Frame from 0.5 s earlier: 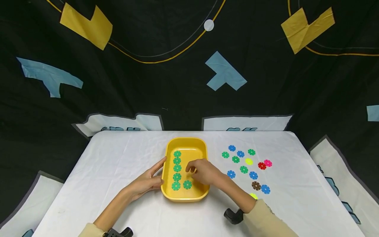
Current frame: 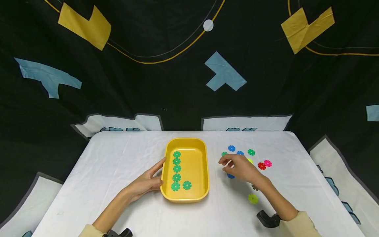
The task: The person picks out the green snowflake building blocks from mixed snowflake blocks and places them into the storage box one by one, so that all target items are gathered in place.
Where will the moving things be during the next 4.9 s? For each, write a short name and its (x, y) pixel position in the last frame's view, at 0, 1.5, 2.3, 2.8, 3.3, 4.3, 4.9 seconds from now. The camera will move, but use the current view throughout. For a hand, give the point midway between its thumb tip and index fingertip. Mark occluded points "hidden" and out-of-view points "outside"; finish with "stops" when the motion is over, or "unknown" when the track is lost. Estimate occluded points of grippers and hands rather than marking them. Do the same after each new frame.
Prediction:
green snowflake block: hidden (244, 170) (208, 160) (191, 169) (186, 174) stops
right hand: (216, 167) (240, 168) (204, 158) (185, 167) (182, 171) (185, 162) (226, 154)

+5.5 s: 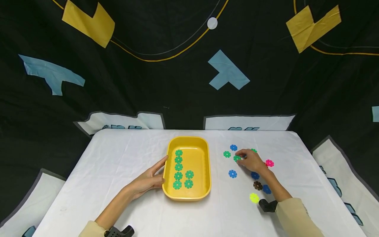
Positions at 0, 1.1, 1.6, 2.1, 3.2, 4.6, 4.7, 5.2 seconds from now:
green snowflake block: (237, 159) (205, 156) (192, 160) (188, 163) stops
right hand: (232, 158) (201, 154) (187, 158) (184, 161) (186, 157) (248, 151) stops

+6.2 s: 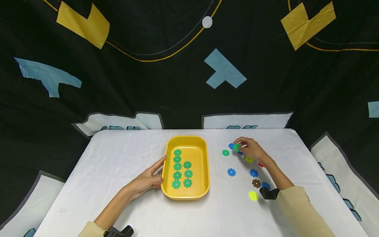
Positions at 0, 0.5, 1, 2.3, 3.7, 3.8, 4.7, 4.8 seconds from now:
green snowflake block: (237, 147) (205, 145) (188, 153) (186, 159) stops
green snowflake block: (226, 153) (226, 153) (226, 153) (226, 153) (226, 153) (226, 154) (208, 143) (203, 143)
right hand: (231, 145) (200, 144) (184, 150) (184, 150) (221, 153) (221, 154) (204, 141) (199, 141)

